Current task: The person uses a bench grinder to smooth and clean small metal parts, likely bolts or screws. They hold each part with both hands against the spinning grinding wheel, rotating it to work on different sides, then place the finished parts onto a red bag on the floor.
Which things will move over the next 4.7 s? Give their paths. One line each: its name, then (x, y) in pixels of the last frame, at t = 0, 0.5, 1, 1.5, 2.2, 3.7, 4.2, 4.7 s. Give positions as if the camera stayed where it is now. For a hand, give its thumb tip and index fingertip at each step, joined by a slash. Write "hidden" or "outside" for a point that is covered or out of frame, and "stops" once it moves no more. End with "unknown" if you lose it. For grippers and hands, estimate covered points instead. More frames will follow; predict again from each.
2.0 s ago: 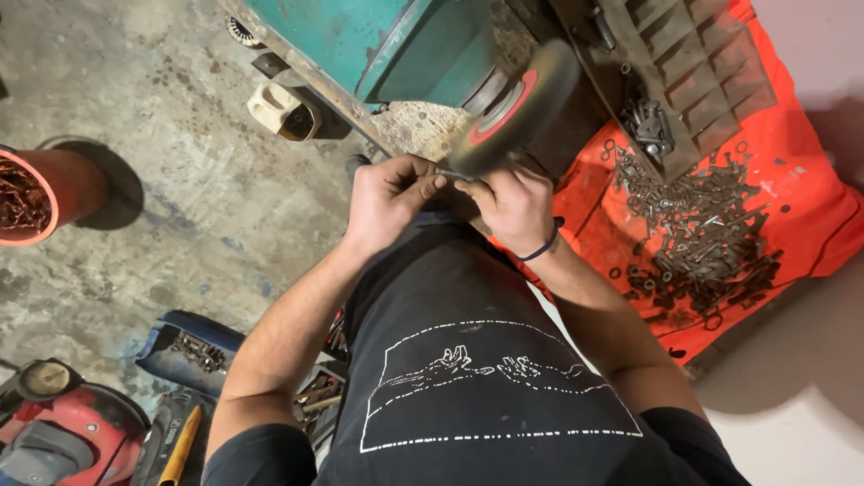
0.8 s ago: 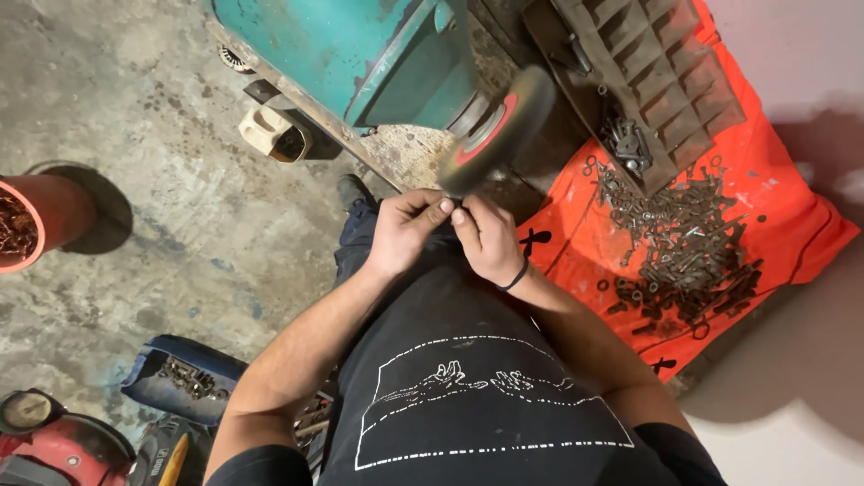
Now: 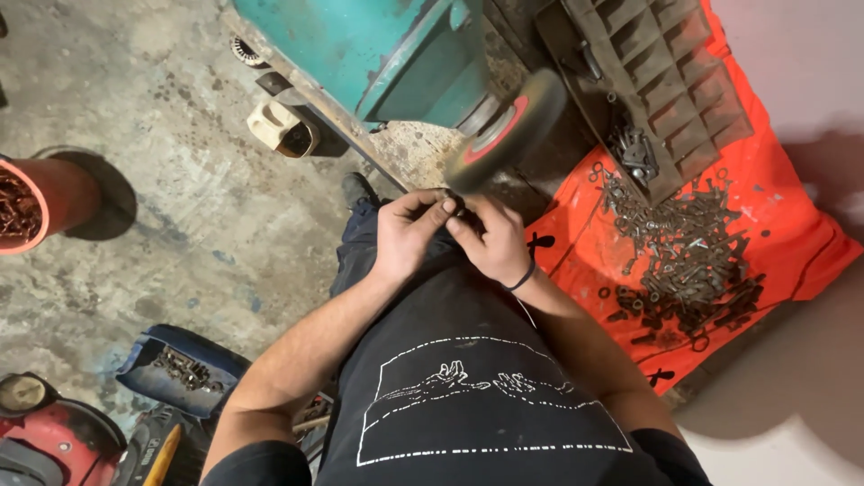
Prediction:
right hand: (451, 218)/(458, 200) (463, 209)/(457, 207) (476, 202)/(462, 220) (447, 218)/(456, 207) (455, 212)/(450, 216) (449, 215)/(452, 223) (448, 224)/(442, 211) (446, 224)/(442, 211)

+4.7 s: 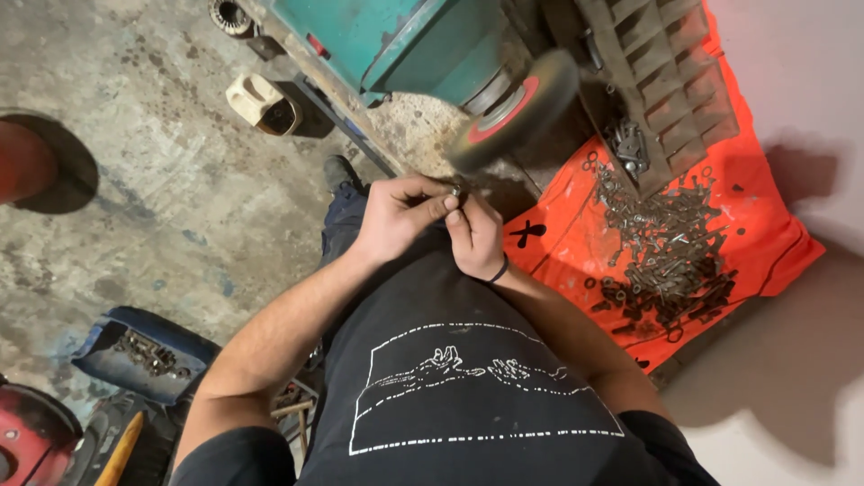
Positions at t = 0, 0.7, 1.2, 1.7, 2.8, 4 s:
small steel bolt: (456, 193) (437, 215) (463, 168) (467, 175) (370, 193) (292, 172)
left hand: (447, 201)/(447, 194) (430, 229)/(429, 213) (458, 185)/(458, 185) (464, 189)/(463, 195) (367, 203)/(367, 196) (299, 172)/(293, 167)
right hand: (451, 207)/(447, 193) (438, 223)/(442, 204) (470, 176)/(457, 167) (474, 180)/(461, 172) (416, 245)/(409, 223) (448, 221)/(445, 214)

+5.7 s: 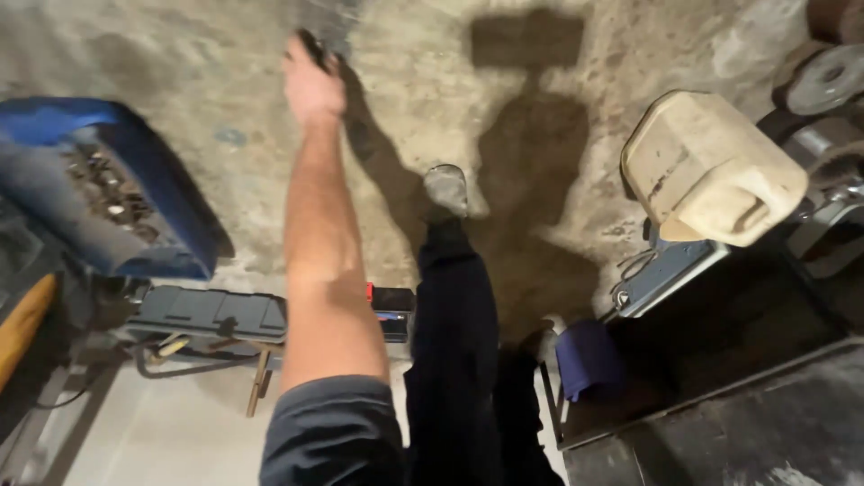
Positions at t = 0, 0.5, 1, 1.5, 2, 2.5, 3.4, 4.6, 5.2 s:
left hand: (331, 56)/(295, 35) (532, 223)/(549, 214) (543, 223)/(549, 215) (451, 349)/(448, 330) (667, 473)/(668, 448) outside outside outside outside

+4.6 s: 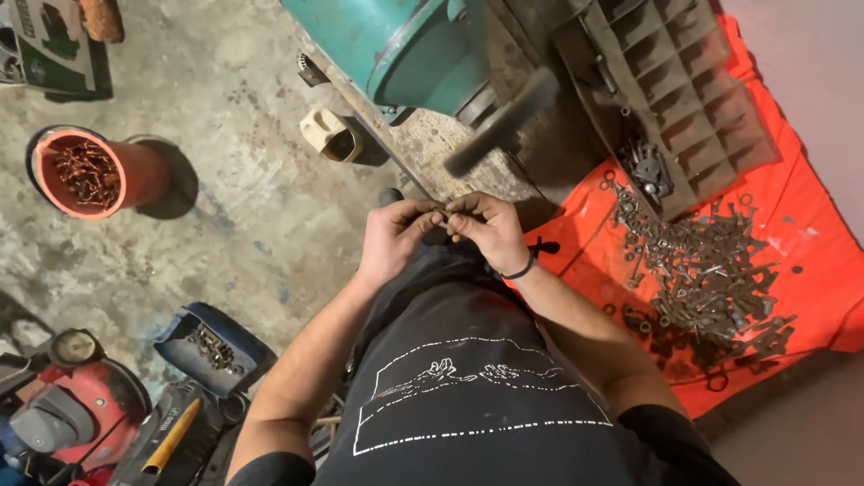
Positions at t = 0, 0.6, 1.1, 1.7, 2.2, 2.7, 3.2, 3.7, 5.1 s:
small dark bolt: (444, 216) (450, 183) (449, 184) (452, 181) (454, 175) (458, 178) (454, 179) (454, 181) (462, 175)
left hand: (437, 218)/(438, 211) (439, 186)/(441, 177) (443, 184)/(440, 178) (446, 182)/(445, 174) (447, 182)/(448, 174) (448, 181)/(448, 173) (444, 182)/(446, 175) (446, 179)/(447, 177) (454, 181)/(454, 182)
right hand: (455, 219)/(451, 211) (463, 192)/(455, 188) (467, 188)/(458, 188) (473, 189)/(462, 191) (478, 181)/(466, 190) (477, 182)/(465, 193) (472, 182)/(458, 192) (474, 185)/(461, 196) (486, 184)/(473, 190)

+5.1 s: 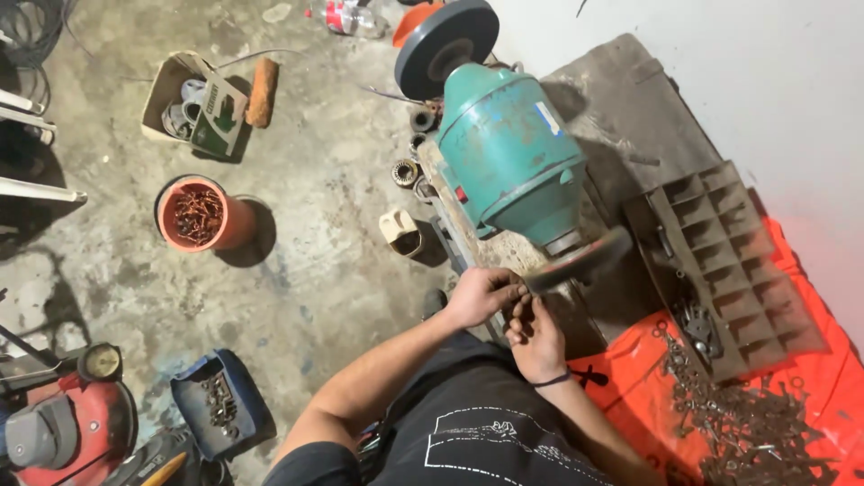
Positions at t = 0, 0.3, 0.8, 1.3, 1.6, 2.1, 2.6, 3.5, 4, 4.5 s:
left hand: (521, 289)/(520, 290) (522, 288)/(522, 291) (524, 298)/(521, 297) (522, 299)/(521, 293) (514, 308)/(520, 292) (509, 293)/(513, 285) (510, 290)/(511, 283) stops

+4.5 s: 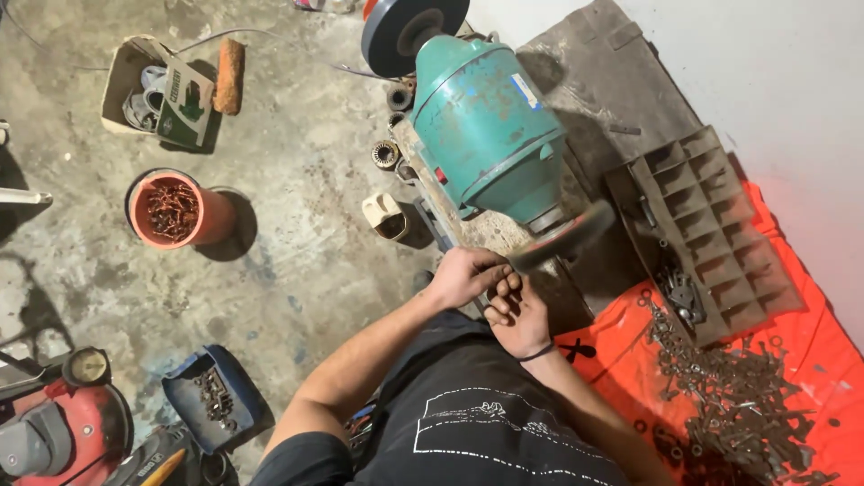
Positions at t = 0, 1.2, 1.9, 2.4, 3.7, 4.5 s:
small dark bolt: (513, 269) (504, 269) (499, 286) (500, 281) (502, 273) (500, 271)
left hand: (503, 269)/(505, 267) (500, 267)/(498, 266) (492, 286)/(498, 294) (490, 287)/(496, 280) (496, 273)/(509, 277) (494, 271)/(507, 276)
right hand: (529, 276)/(516, 286) (521, 278)/(502, 287) (502, 291)/(503, 279) (501, 288)/(506, 280) (504, 278)/(506, 275) (501, 276)/(501, 272)

